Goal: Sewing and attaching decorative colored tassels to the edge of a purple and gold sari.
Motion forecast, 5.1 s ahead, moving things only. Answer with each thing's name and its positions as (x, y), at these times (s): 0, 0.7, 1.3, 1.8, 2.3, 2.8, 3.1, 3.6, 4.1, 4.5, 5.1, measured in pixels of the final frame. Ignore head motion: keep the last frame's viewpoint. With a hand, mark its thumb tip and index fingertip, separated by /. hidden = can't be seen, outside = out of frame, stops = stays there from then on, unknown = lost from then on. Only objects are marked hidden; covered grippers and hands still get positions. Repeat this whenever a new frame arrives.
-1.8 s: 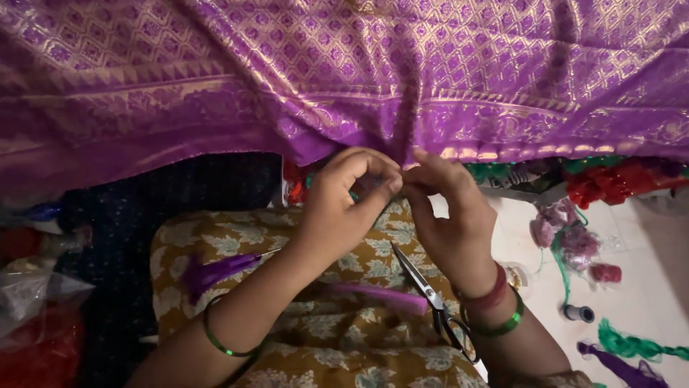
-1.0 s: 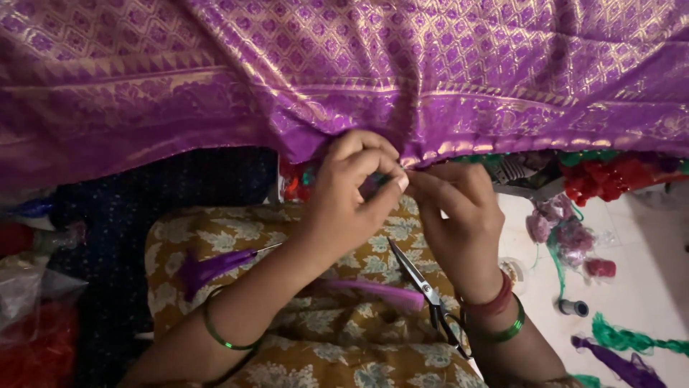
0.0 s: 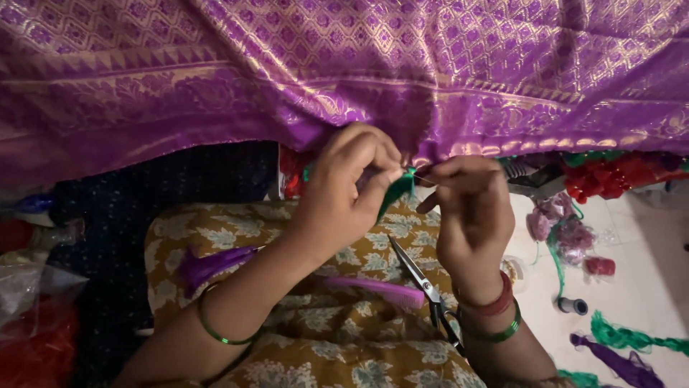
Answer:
black-handled scissors: (432, 295) (432, 295) (432, 295) (431, 296) (435, 291) (454, 324) (468, 315) (457, 249) (463, 248) (445, 275) (436, 288)
green silk thread bundle: (395, 194) (398, 178) (389, 176) (386, 166) (394, 164) (392, 153) (379, 176) (385, 155) (379, 153) (375, 170) (369, 196)
thin gold thread: (420, 178) (411, 181) (400, 187) (391, 168) (397, 157) (392, 152) (385, 145) (379, 159) (370, 173) hidden hidden
left hand: (404, 177)/(396, 177) (393, 175)/(404, 146) (391, 187)/(393, 181) (388, 182)/(381, 178) (390, 175)/(385, 169) (387, 155)/(382, 157) (385, 159)/(380, 161) (365, 164)/(360, 169) (364, 157)/(359, 162) (387, 151)/(389, 141) (395, 160)/(392, 146)
right hand: (442, 185)/(445, 176) (439, 184)/(440, 181) (396, 222)/(389, 213) (425, 328)/(417, 307) (440, 326)/(441, 297) (464, 360)/(466, 339) (475, 348)/(467, 338) (491, 311)/(486, 298) (474, 294)/(484, 285) (465, 302)/(464, 289) (465, 316)/(454, 293)

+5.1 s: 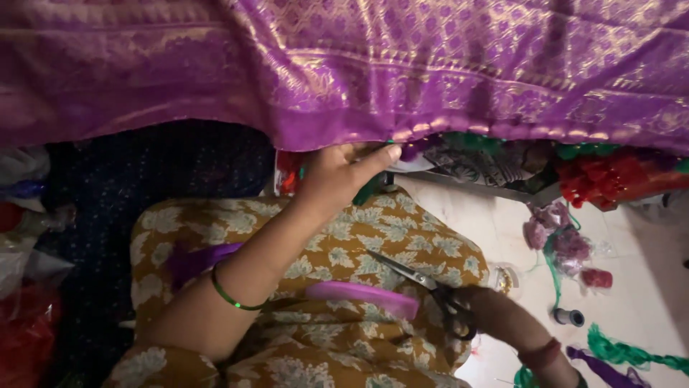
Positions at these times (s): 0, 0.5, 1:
green silk thread bundle: (368, 190) (383, 163) (379, 153)
left hand: (395, 154)/(393, 141) (397, 167)/(405, 158) (390, 166)/(382, 154)
right hand: (459, 314)/(448, 292) (416, 161)/(414, 143) (427, 189)/(426, 183)

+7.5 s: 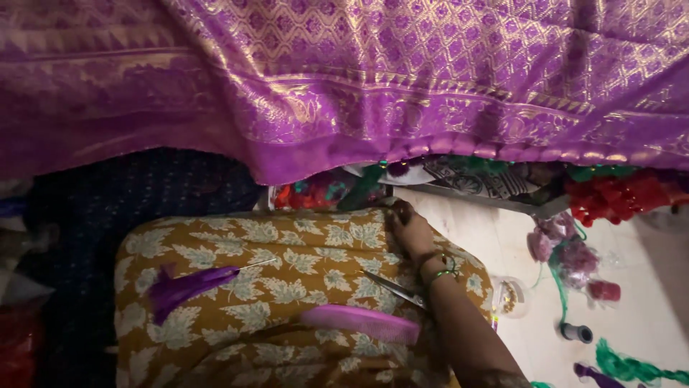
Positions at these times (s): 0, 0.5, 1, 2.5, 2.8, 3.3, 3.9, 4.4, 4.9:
black-handled scissors: (413, 299) (413, 299) (410, 293) (468, 215) (466, 217) (442, 308) (409, 312) (379, 315) (379, 315)
green silk thread bundle: (363, 186) (363, 186) (363, 186) (384, 175) (383, 179) (312, 255) (299, 289) (291, 270) (283, 247)
right hand: (389, 212)/(398, 204) (391, 212)/(398, 204) (416, 310)/(411, 289) (492, 285)/(508, 244) (488, 282)/(505, 255) (469, 347)/(458, 320) (321, 280)/(304, 274) (424, 207)/(421, 196) (361, 252)/(360, 244)

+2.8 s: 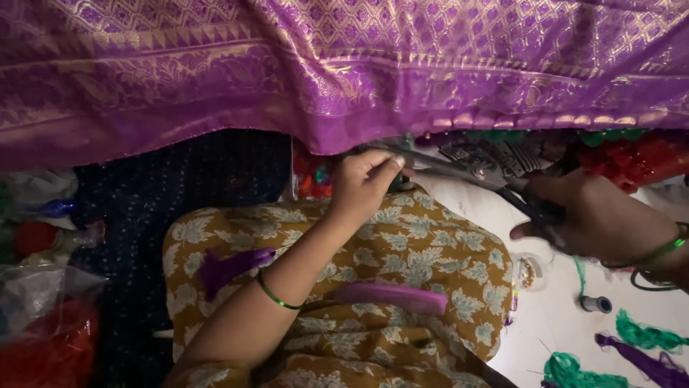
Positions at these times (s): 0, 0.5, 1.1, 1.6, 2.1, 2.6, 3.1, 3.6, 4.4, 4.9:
black-handled scissors: (487, 180) (466, 272) (435, 275) (406, 278) stops
green silk thread bundle: (401, 160) (336, 236) (325, 269) (318, 250) (310, 228) (370, 227) (441, 226) hidden hidden hidden
purple and gold sari: (368, 67) (368, 67) (368, 67) (368, 67) (368, 67) (368, 67) (368, 67) (379, 81) (357, 91) (388, 59)
left hand: (400, 161)/(405, 162) (326, 254)/(335, 259) (294, 266)/(308, 271) (346, 200)/(340, 189) (388, 237)/(385, 226) (398, 252)/(393, 214) (342, 230)/(354, 213) (406, 154)/(428, 163) (412, 186)/(417, 175) (408, 168)/(424, 164)
right hand: (511, 237)/(525, 213) (493, 307)/(482, 283) (350, 253)/(335, 247) (445, 178)/(442, 167) (397, 209)/(395, 203) (451, 217)/(452, 209) (577, 182)/(567, 179) (429, 190)/(429, 188) (433, 197)/(427, 191) (420, 182)/(419, 177)

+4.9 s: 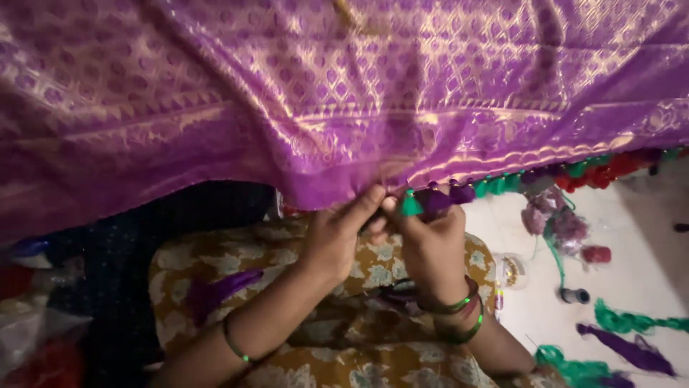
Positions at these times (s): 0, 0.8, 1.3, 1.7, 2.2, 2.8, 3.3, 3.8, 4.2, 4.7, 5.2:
green silk thread bundle: hidden (381, 214) (372, 225) (434, 224) (480, 223) (466, 218) (473, 228) (478, 229) (397, 240) (373, 198) (375, 205)
purple and gold sari: (350, 92) (317, 103) (312, 119) (311, 119) (339, 103) (332, 105) (331, 107) (330, 117) (332, 118) (337, 98) (328, 95)
left hand: (378, 194)/(394, 188) (377, 193)/(388, 183) (376, 186)/(386, 181) (373, 181)/(387, 165) (383, 205)/(387, 198) (383, 199)/(374, 205) (394, 185)/(401, 188) (384, 207)/(389, 201) (378, 201)/(384, 194) (369, 200)/(378, 196) (375, 181)/(372, 181)
right hand: (391, 207)/(390, 202) (406, 194)/(421, 193) (428, 162)/(438, 161) unknown

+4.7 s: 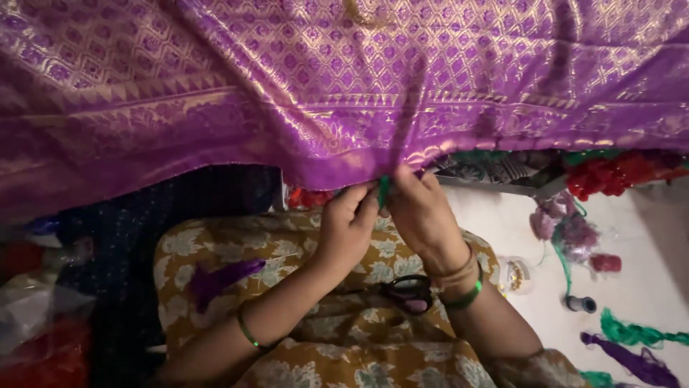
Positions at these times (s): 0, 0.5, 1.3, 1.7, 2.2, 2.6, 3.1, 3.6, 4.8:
black-handled scissors: (395, 289) (395, 289) (411, 276) (420, 270) (430, 247) (412, 255) stops
pink comb: (415, 306) (415, 306) (415, 306) (415, 306) (415, 306) (357, 284) (439, 222) (456, 184) (454, 204)
green silk thread bundle: (383, 192) (386, 199) (382, 202) (384, 186) (380, 187) (376, 191) (378, 196) (373, 212) (381, 190)
purple and gold sari: (353, 86) (346, 83) (348, 94) (348, 117) (346, 125) (342, 90) (342, 84) (337, 98) (348, 86)
left hand: (380, 194)/(389, 190) (387, 175)/(384, 174) (392, 175)/(396, 169) (392, 163)/(394, 162) (390, 159)/(393, 150) (387, 156)/(393, 153) (391, 167)/(394, 177) (387, 171)/(392, 181) (388, 172)/(392, 184)
right hand: (413, 169)/(387, 163) (398, 193)/(398, 207) (386, 302)/(368, 281) (420, 292)/(415, 270) (441, 287)/(439, 279) (385, 292)/(361, 274) (441, 218)/(419, 207) (453, 195)/(440, 182) (446, 214)/(430, 195)

